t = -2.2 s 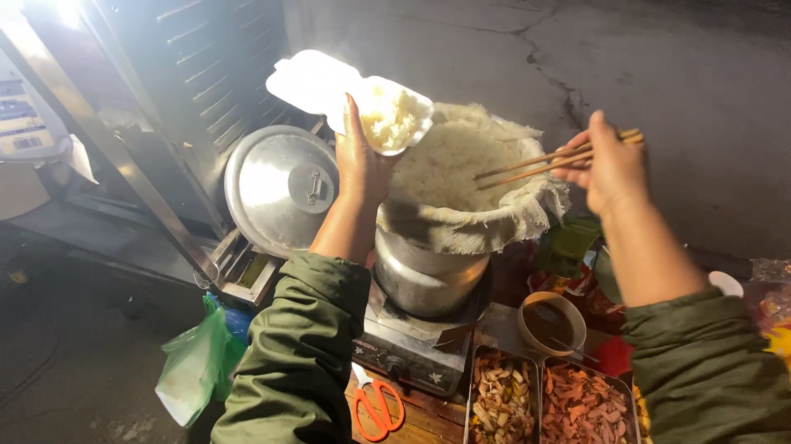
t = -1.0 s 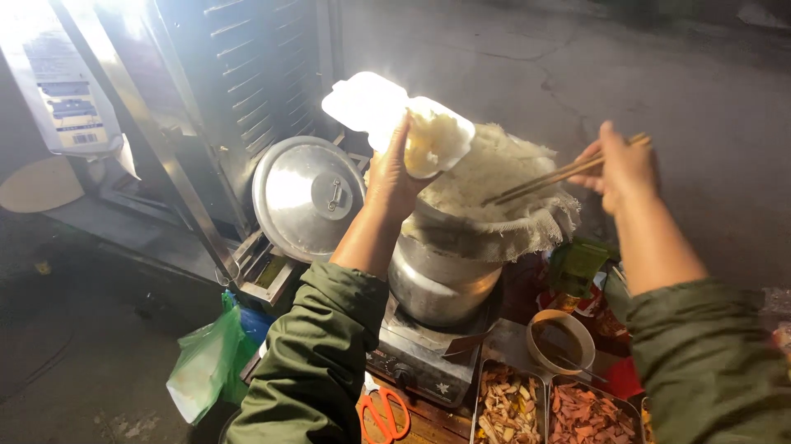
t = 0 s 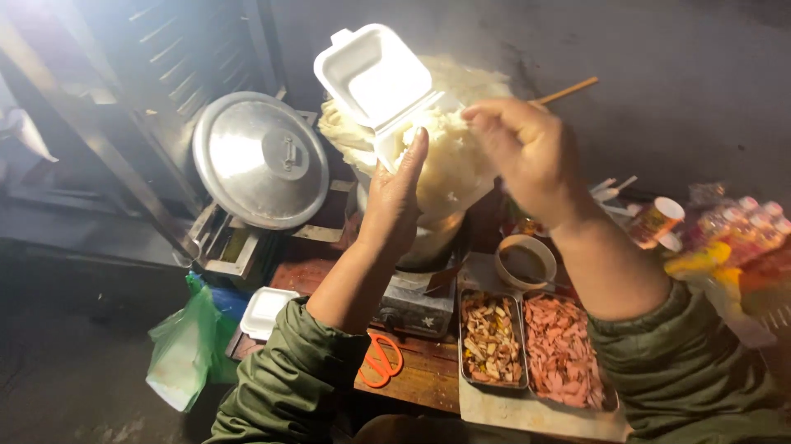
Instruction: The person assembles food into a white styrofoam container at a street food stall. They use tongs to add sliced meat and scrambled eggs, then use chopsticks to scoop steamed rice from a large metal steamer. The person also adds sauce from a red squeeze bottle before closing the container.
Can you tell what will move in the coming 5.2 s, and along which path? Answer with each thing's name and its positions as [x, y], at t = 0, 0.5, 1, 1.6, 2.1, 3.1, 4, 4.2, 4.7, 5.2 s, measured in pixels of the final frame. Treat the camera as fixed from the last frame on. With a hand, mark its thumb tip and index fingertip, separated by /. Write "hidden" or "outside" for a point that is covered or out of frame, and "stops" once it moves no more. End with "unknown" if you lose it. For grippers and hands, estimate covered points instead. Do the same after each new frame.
white styrofoam clamshell container: [405, 116] [530, 165] [563, 331] [532, 334] [531, 313] [528, 314] [503, 351] [502, 351] [497, 350] [524, 342]
metal sauce spoon: hidden hidden hidden [535, 286] [553, 279] stops
metal tongs: hidden [676, 380] [676, 380] [676, 380] [676, 380] [676, 380] [676, 380] [687, 394] [632, 393] [651, 377]
left hand: [417, 130]/[411, 119] [530, 175]/[553, 173] [560, 310]/[542, 326] [521, 321]/[528, 341] [524, 301]/[523, 317] [512, 305]/[524, 317] [483, 339]/[503, 363] [481, 342]/[502, 365] [474, 344]/[492, 364] [516, 332]/[515, 352]
right hand: [460, 134]/[460, 108] [569, 229]/[583, 188] [637, 303]/[629, 303] [552, 285]/[549, 282] [598, 287]/[588, 284] [584, 291]/[578, 288] [685, 419]/[726, 404] [701, 430]/[720, 414] [649, 426]/[647, 412] [684, 418]/[678, 402]

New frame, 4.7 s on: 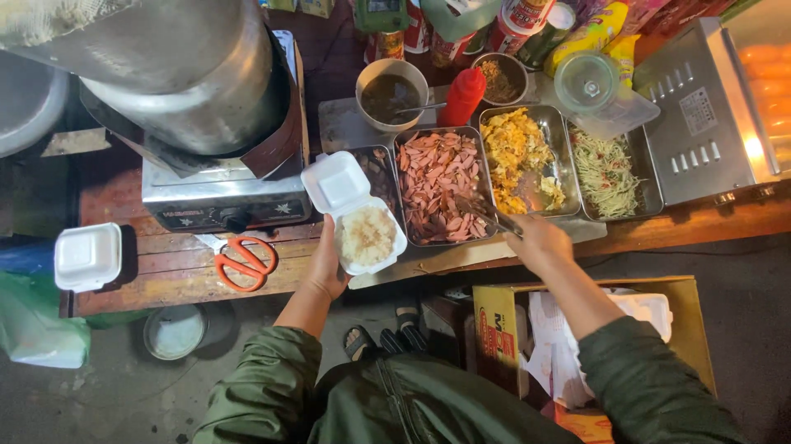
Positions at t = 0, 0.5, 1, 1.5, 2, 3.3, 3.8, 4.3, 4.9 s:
white styrofoam clamshell container: [353, 212] [376, 196] [385, 179] [379, 182] [376, 181] [386, 169] [383, 170] [368, 184] [227, 276]
metal tongs: [492, 215] [493, 201] [458, 218] [539, 202] [517, 195] [495, 189] [475, 209] [484, 207] [363, 230]
left hand: [321, 215]/[356, 226] [356, 191]/[377, 206] [373, 182]/[373, 172] [378, 195]/[376, 199] [350, 186]/[378, 209] [402, 187]/[390, 175] [394, 194]/[385, 185] [362, 195]/[370, 192] [194, 280]/[246, 264]
right hand: [510, 238]/[512, 224] [529, 229]/[529, 213] [495, 237]/[487, 216] [515, 225]/[526, 187] [532, 228]/[529, 208] [525, 223]/[516, 200] [508, 237]/[496, 213] [516, 231]/[511, 206] [405, 234]/[400, 214]

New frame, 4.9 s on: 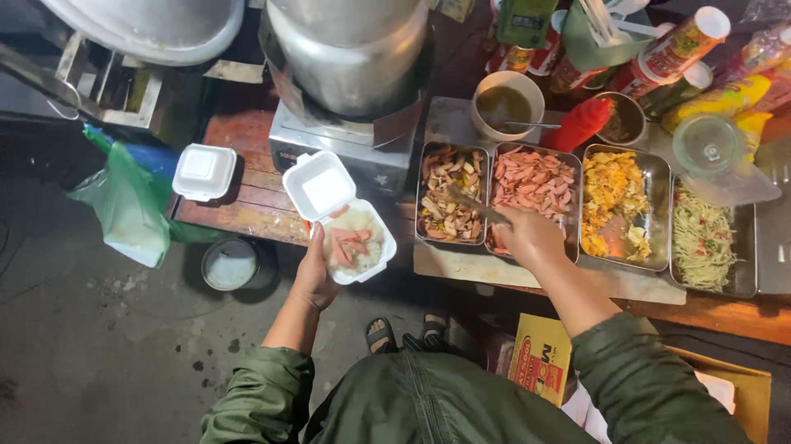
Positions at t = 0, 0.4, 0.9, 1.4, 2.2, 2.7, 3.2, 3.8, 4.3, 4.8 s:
white styrofoam clamshell container: [340, 216] [323, 211] [337, 202] [324, 201] [329, 194] [318, 197] [317, 197] [317, 195] [304, 202] [312, 199]
metal tongs: [482, 208] [501, 201] [424, 227] [489, 209] [397, 225] [479, 209] [478, 202] [453, 197] [482, 199] [472, 192]
left hand: [317, 210]/[354, 212] [304, 213]/[339, 211] [318, 199]/[347, 200] [304, 208]/[340, 204] [311, 197]/[344, 193] [301, 196]/[319, 191] [299, 198]/[329, 188] [288, 194]/[328, 186] [279, 208]/[318, 199] [293, 200]/[324, 194]
right hand: [501, 230]/[498, 211] [518, 228]/[513, 208] [463, 251]/[454, 224] [505, 239]/[503, 221] [431, 247]/[419, 220] [500, 233]/[494, 211] [508, 233]/[502, 211] [491, 230]/[481, 204] [495, 223]/[494, 209] [503, 224]/[496, 204]

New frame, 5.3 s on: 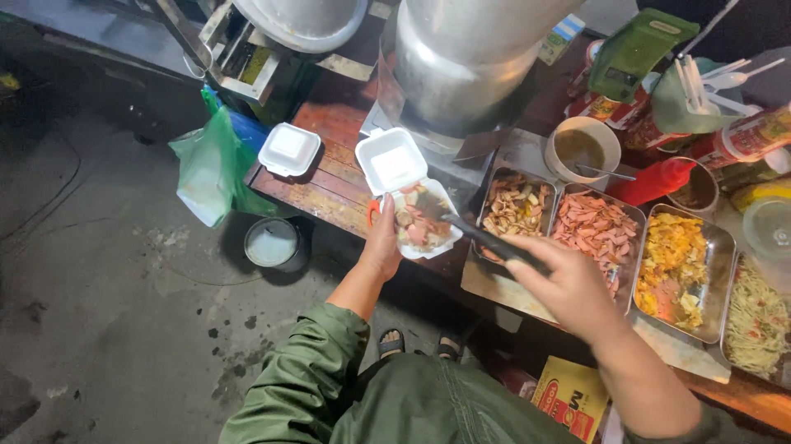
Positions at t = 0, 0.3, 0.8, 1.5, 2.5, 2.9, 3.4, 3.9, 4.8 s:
white styrofoam clamshell container: [408, 191] [425, 199] [531, 201] [557, 198] [604, 200] [620, 199] [631, 177] [597, 164] [601, 152]
metal tongs: [482, 234] [591, 242] [587, 278] [587, 278] [587, 278] [587, 278] [587, 278] [587, 278] [682, 261]
red squeeze bottle: [651, 181] [651, 181] [651, 181] [734, 178] [764, 186] outside [691, 189] [644, 180] [654, 178]
left hand: [390, 190]/[403, 189] [409, 186]/[411, 212] [508, 196]/[529, 203] [537, 194]/[549, 205] [582, 176]/[588, 208] [601, 180]/[594, 208] [613, 143]/[598, 175] [560, 148]/[585, 163] [559, 148]/[598, 158]
right hand: [519, 266]/[508, 237] [594, 277]/[616, 259] [626, 222]/[653, 190] [735, 199]/[751, 180] [721, 207]/[773, 173] [748, 193]/outside [684, 182]/[695, 184] [650, 171]/[663, 146] [721, 297]/[733, 276]

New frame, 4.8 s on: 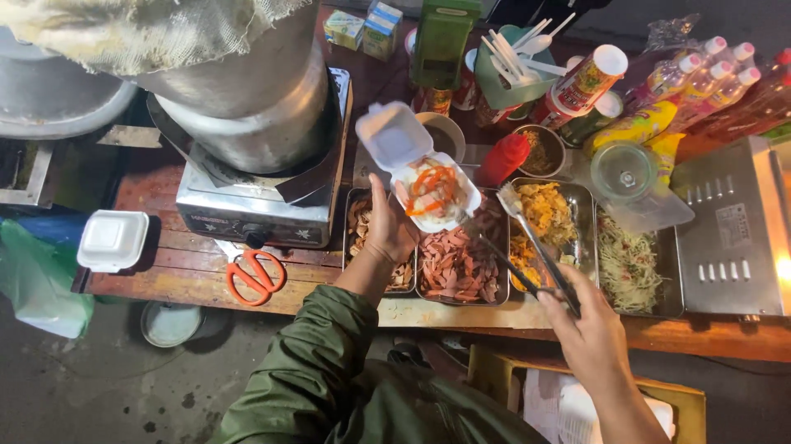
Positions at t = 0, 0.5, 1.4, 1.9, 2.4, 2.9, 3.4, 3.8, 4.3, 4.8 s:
white styrofoam clamshell container: [418, 166] [416, 168] [436, 173] [437, 173] [457, 182] [431, 204] [424, 217] [438, 218] stops
metal tongs: [525, 253] [469, 253] [572, 169] [566, 164] [550, 232] [594, 270] [558, 273] [602, 285] [585, 273] [589, 269]
left hand: [369, 177]/[422, 169] [369, 170]/[420, 164] [397, 170]/[438, 175] [399, 168]/[439, 179] [425, 178]/[458, 185] [398, 202]/[424, 212] [389, 210]/[426, 221] [406, 212]/[443, 223] [412, 207]/[449, 222] [410, 204]/[445, 216]
right hand: [546, 297]/[559, 266] [500, 289]/[495, 263] [583, 189]/[590, 184] [581, 177]/[582, 169] [587, 264]/[584, 239] [613, 305]/[616, 289] [577, 297]/[579, 285] [624, 313]/[627, 302] [604, 303]/[607, 292] [601, 301]/[605, 288]

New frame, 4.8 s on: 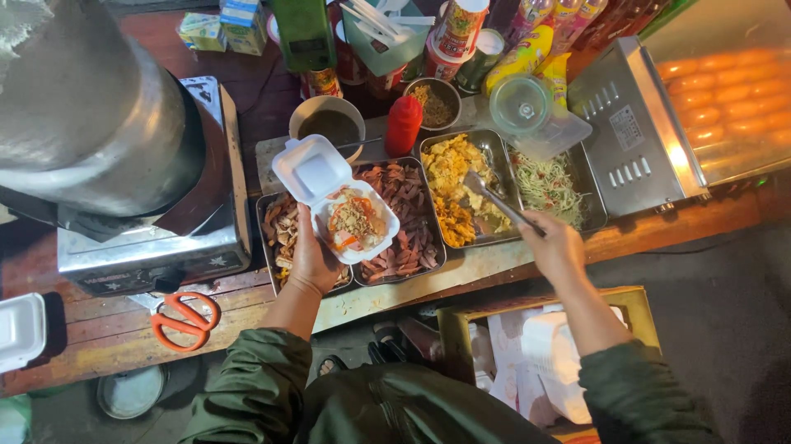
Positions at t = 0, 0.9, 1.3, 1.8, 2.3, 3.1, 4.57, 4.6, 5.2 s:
white styrofoam clamshell container: [335, 197] [357, 180] [352, 176] [341, 180] [343, 179] [340, 175] [293, 229] [291, 227] [187, 275]
metal tongs: [506, 206] [428, 225] [431, 220] [494, 221] [513, 199] [452, 183] [412, 259] stops
left hand: [295, 198]/[343, 198] [339, 192]/[355, 185] [339, 187]/[349, 198] [319, 186]/[347, 185] [323, 186]/[348, 184] [320, 189]/[340, 183] [222, 191]/[303, 195] [220, 188]/[303, 192] [148, 279]/[173, 264]
right hand: [517, 234]/[519, 220] [470, 254]/[460, 225] [475, 251]/[464, 212] [513, 238]/[516, 225] [536, 228]/[536, 212] [485, 223]/[477, 196] [299, 254]/[269, 212] [298, 253]/[268, 211] [230, 249]/[221, 232]

